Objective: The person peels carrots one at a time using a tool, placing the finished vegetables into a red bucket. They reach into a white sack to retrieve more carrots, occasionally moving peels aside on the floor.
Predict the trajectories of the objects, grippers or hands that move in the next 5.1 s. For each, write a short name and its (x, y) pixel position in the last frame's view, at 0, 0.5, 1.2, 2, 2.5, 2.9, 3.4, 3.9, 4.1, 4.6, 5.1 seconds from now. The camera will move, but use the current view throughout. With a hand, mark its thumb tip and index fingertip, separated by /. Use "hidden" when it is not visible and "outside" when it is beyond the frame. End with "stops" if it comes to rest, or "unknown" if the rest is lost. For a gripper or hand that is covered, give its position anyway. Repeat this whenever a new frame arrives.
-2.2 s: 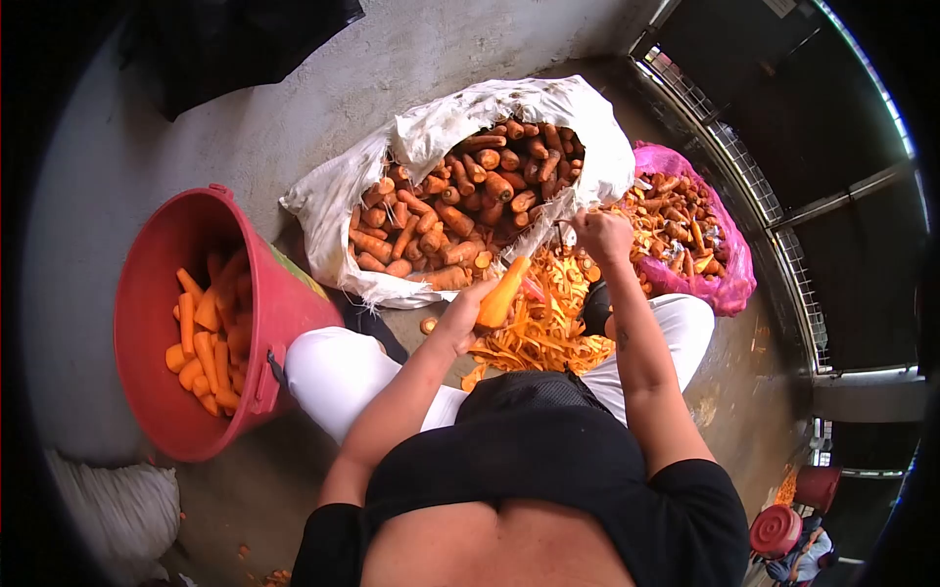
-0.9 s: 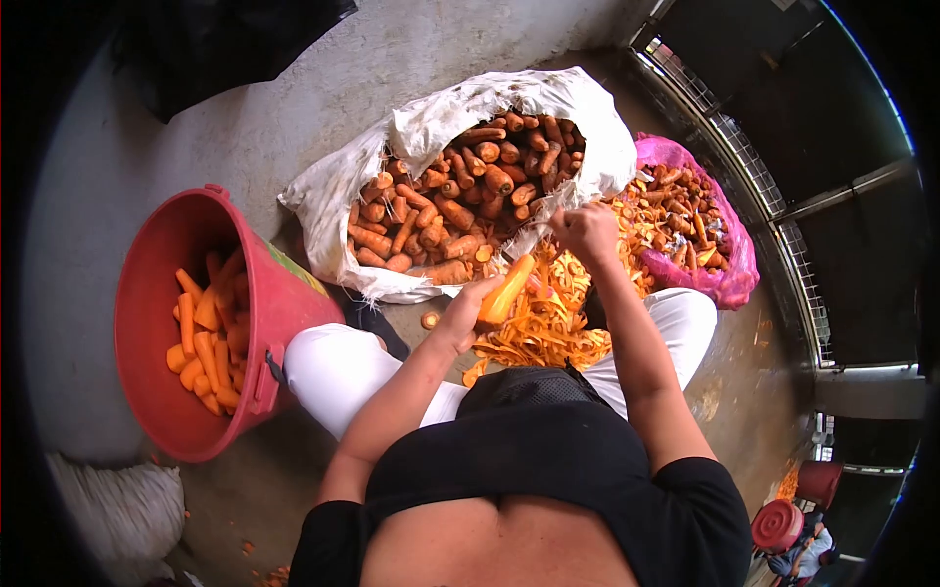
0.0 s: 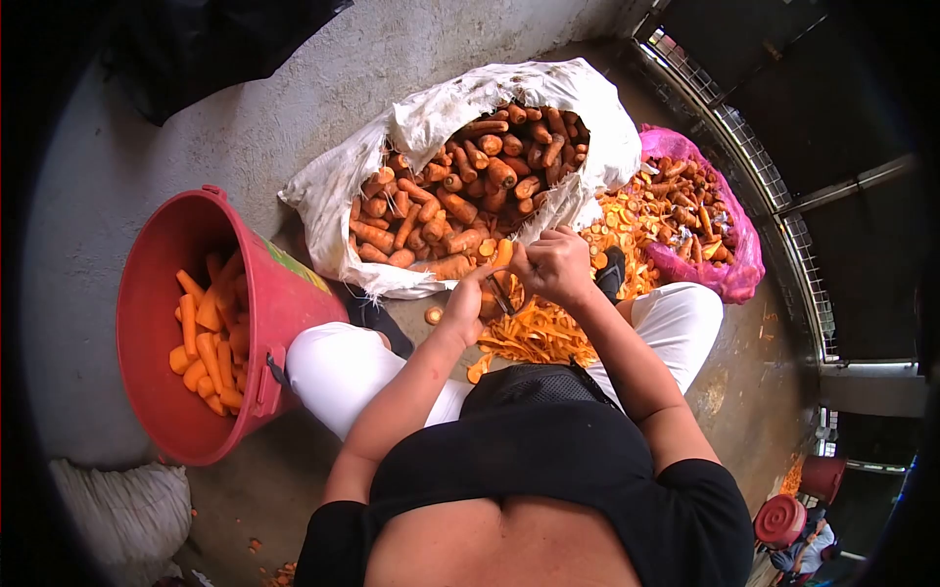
metal vegetable peeler: (507, 289) (537, 234) (503, 290) (580, 227) (500, 291) (546, 235) (517, 271) (494, 297) (509, 266) (537, 258) (489, 291)
right hand: (516, 248)/(533, 268) (554, 210)/(562, 231) (514, 254)/(529, 273) (594, 208)/(593, 233) (511, 253)/(524, 271) (554, 208)/(565, 230) (533, 239)/(544, 265) (507, 252)/(523, 271) (520, 226)/(531, 247) (553, 228)/(557, 256) (504, 253)/(524, 272)

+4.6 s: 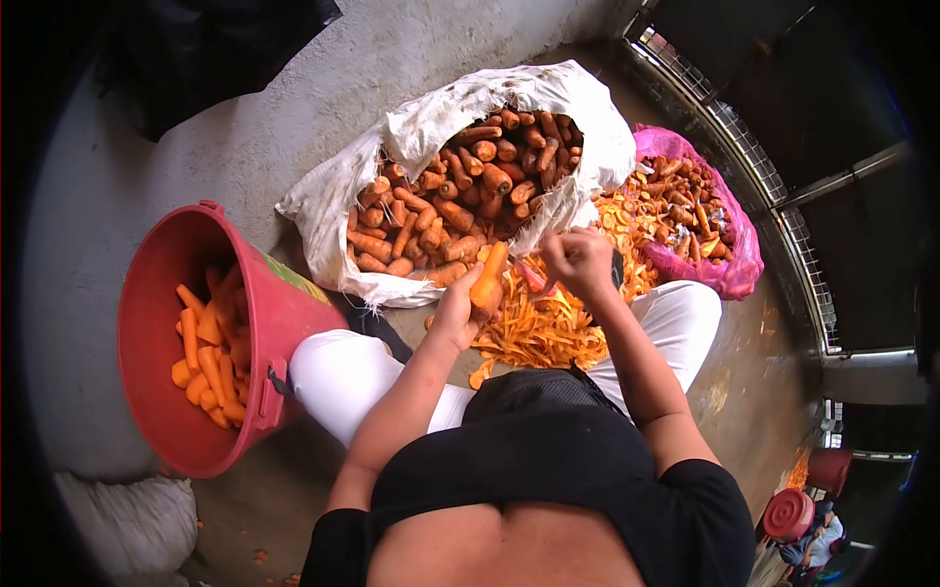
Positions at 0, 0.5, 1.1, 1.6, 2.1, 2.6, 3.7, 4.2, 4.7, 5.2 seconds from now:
large peeled carrot: (488, 279) (483, 280) (499, 286) (490, 281) (501, 294) (492, 282) (500, 296) (504, 293) (494, 288) (497, 279)
metal vegetable peeler: (533, 264) (486, 299) (573, 226) (492, 294) (547, 236) (499, 296) (502, 306) (576, 232) (499, 292) (572, 245)
left hand: (475, 261)/(498, 264) (473, 268)/(489, 271) (488, 268)/(512, 276) (479, 265)/(496, 267) (487, 274)/(511, 284) (478, 266)/(499, 270) (486, 267)/(508, 273) (495, 271)/(516, 281) (487, 265)/(511, 279) (482, 265)/(506, 273)
right hand: (548, 233)/(553, 261) (499, 260)/(520, 278) (589, 201)/(601, 227) (506, 257)/(528, 279) (558, 206)/(575, 233) (517, 257)/(528, 276) (512, 263)/(535, 284) (598, 198)/(598, 228) (513, 253)/(532, 271) (583, 213)/(577, 239)

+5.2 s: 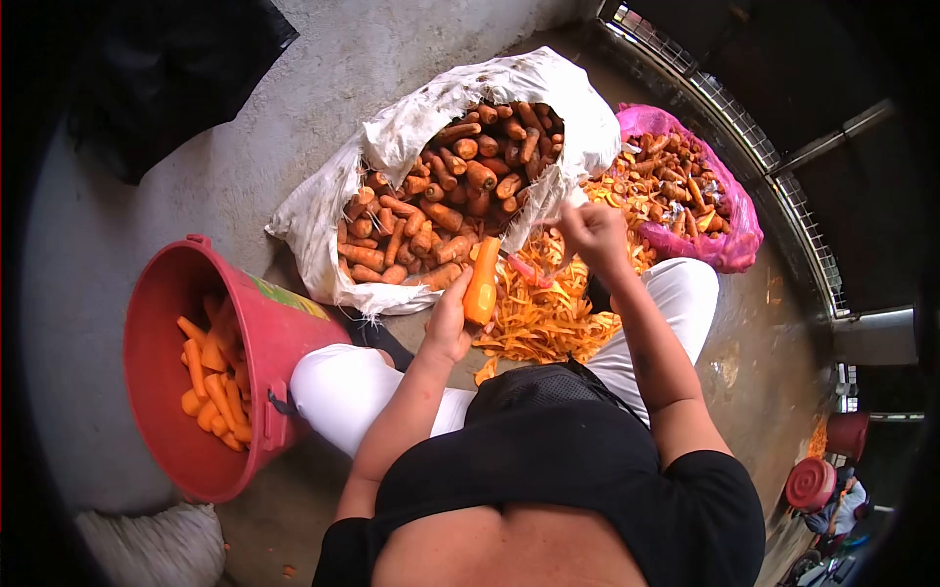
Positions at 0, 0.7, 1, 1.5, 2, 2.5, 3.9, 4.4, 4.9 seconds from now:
large peeled carrot: (482, 280) (480, 285) (478, 286) (492, 296) (483, 283) (491, 294) stops
metal vegetable peeler: (554, 238) (537, 240) (495, 285) (551, 205) (499, 292) (539, 221) (505, 283) (583, 212) (516, 288)
left hand: (464, 268)/(491, 273) (464, 269)/(491, 274) (463, 265)/(487, 265) (475, 278)/(500, 289) (467, 267)/(490, 269) (474, 275)/(501, 280) (474, 271)/(502, 282) (480, 277)/(512, 287) (474, 271)/(499, 275)
right hand: (561, 204)/(559, 231) (558, 206)/(568, 233) (501, 249)/(518, 263) (561, 173)/(579, 206) (508, 254)/(521, 274) (555, 194)/(565, 220) (511, 241)/(532, 261) (599, 183)/(604, 209) (516, 249)/(531, 269)

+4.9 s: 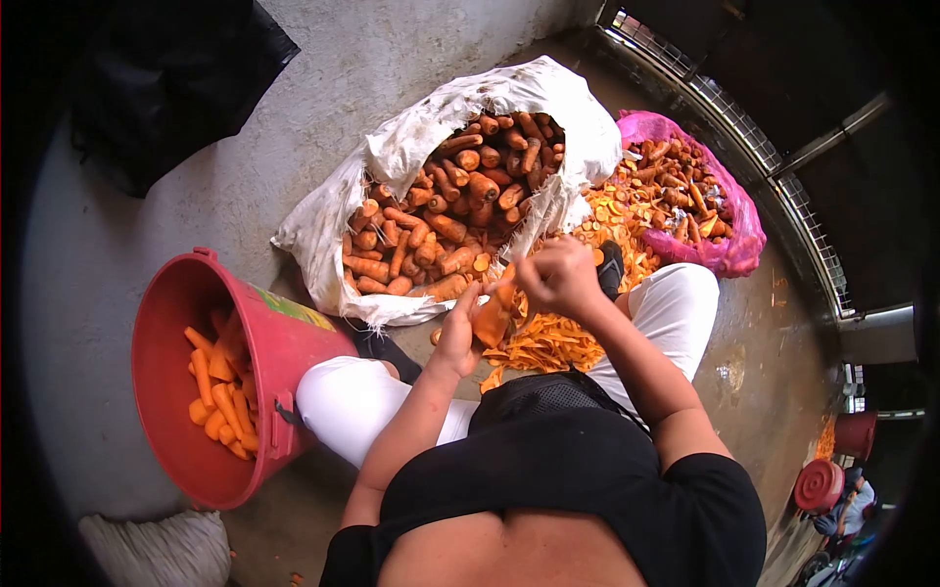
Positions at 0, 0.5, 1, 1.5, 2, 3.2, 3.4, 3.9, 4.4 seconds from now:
large peeled carrot: (496, 308) (494, 299) (500, 300) (494, 300) (504, 304) (466, 255) (469, 252) (486, 253) (561, 265)
metal vegetable peeler: (517, 299) (497, 318) (572, 233) (499, 312) (577, 242) (518, 284) (518, 277) (556, 244) (576, 242)
red-handled knife: (531, 281) (531, 281) (531, 281) (531, 281) (531, 281) (531, 281) (535, 275) (548, 250) (546, 230)
left hand: (476, 284)/(500, 287) (480, 287)/(500, 286) (485, 289)/(510, 286) (479, 286)/(501, 290) (489, 290)/(513, 290) (461, 239)/(464, 248) (475, 244)/(466, 245) (470, 246)/(481, 247) (572, 282)/(560, 247)
right hand: (516, 262)/(532, 281) (503, 275)/(526, 292) (585, 208)/(594, 231) (505, 273)/(529, 288) (577, 219)/(595, 239) (529, 284)/(533, 276) (532, 279)/(536, 273) (553, 248)/(547, 243) (581, 231)/(561, 237)

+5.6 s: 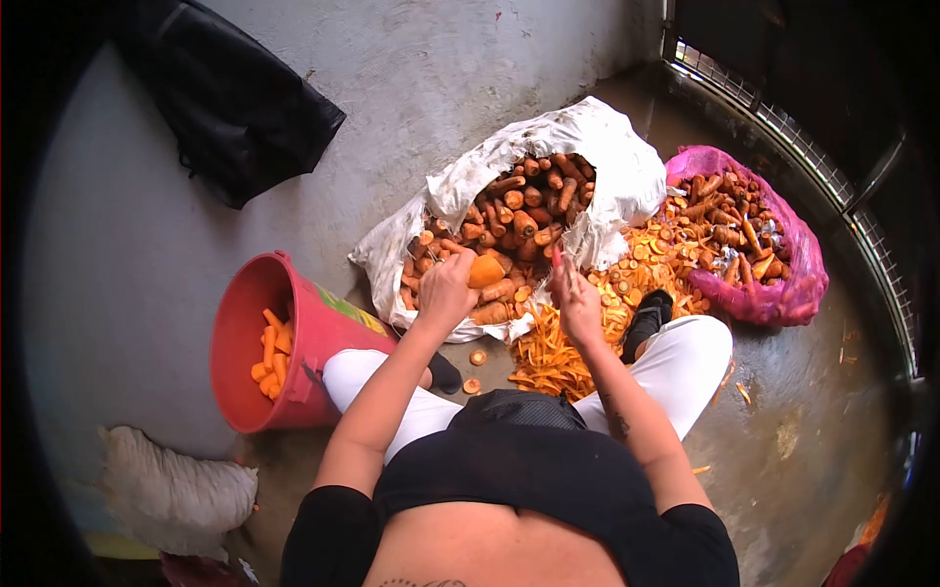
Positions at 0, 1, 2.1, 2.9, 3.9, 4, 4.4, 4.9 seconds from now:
large peeled carrot: (479, 271) (482, 267) (479, 279) (429, 296) (470, 304) (449, 309) (188, 294) (241, 355)
metal vegetable peeler: (570, 279) (530, 303) (528, 306) (574, 292) (563, 290) (568, 282) (618, 224) (577, 218)
red-handled knife: (557, 264) (519, 293) (509, 295) (569, 292) (560, 295) (564, 284) (610, 237) (586, 231)
left hand: (479, 287)/(471, 264) (462, 273)/(465, 265) (477, 293)/(473, 271) (400, 271)/(445, 309) (435, 281)/(465, 283) (422, 277)/(445, 284) (194, 277)/(182, 274) (223, 336)/(219, 341)
right hand: (555, 272)/(546, 282) (514, 302)/(512, 294) (510, 302)/(516, 316) (573, 278)/(562, 286) (558, 274)/(550, 294) (563, 262)/(553, 275) (600, 212)/(594, 226) (564, 215)/(566, 240)

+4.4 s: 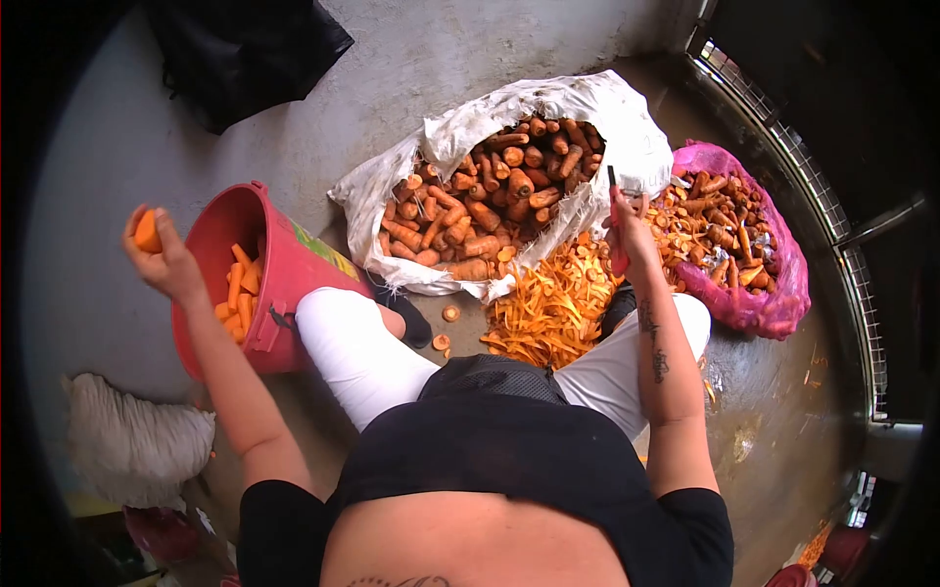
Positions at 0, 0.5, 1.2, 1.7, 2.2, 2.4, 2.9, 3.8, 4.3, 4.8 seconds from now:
large peeled carrot: (148, 230) (205, 296) hidden hidden hidden hidden hidden hidden hidden hidden
metal vegetable peeler: (634, 205) (593, 190) (567, 178) (573, 186) (581, 193) (575, 194) (565, 198) (579, 178) (533, 202) (532, 198)
red-handled knife: (615, 214) (579, 201) (558, 187) (562, 192) (568, 197) (563, 198) (555, 200) (566, 181) (517, 192) (517, 186)
thick unpeeled carrot: hidden hidden hidden hidden hidden hidden (441, 210) (467, 162) (475, 176) (478, 174)
left hand: (157, 210)/(144, 206) (186, 274)/(182, 280) (264, 171)/(262, 169) (427, 201)/(425, 205) (435, 192)/(433, 172) (435, 198)/(434, 171) (443, 203)/(443, 199) (488, 169)/(484, 174) (461, 192)/(457, 177) (463, 188)/(462, 175)
right hand: (619, 189)/(607, 201) (580, 184)/(577, 210) (557, 173)/(560, 199) (563, 183)/(563, 205) (569, 191)/(570, 214) (563, 189)/(565, 214) (553, 194)/(558, 220) (567, 175)/(562, 198) (516, 196)/(518, 200) (517, 194)/(519, 206)

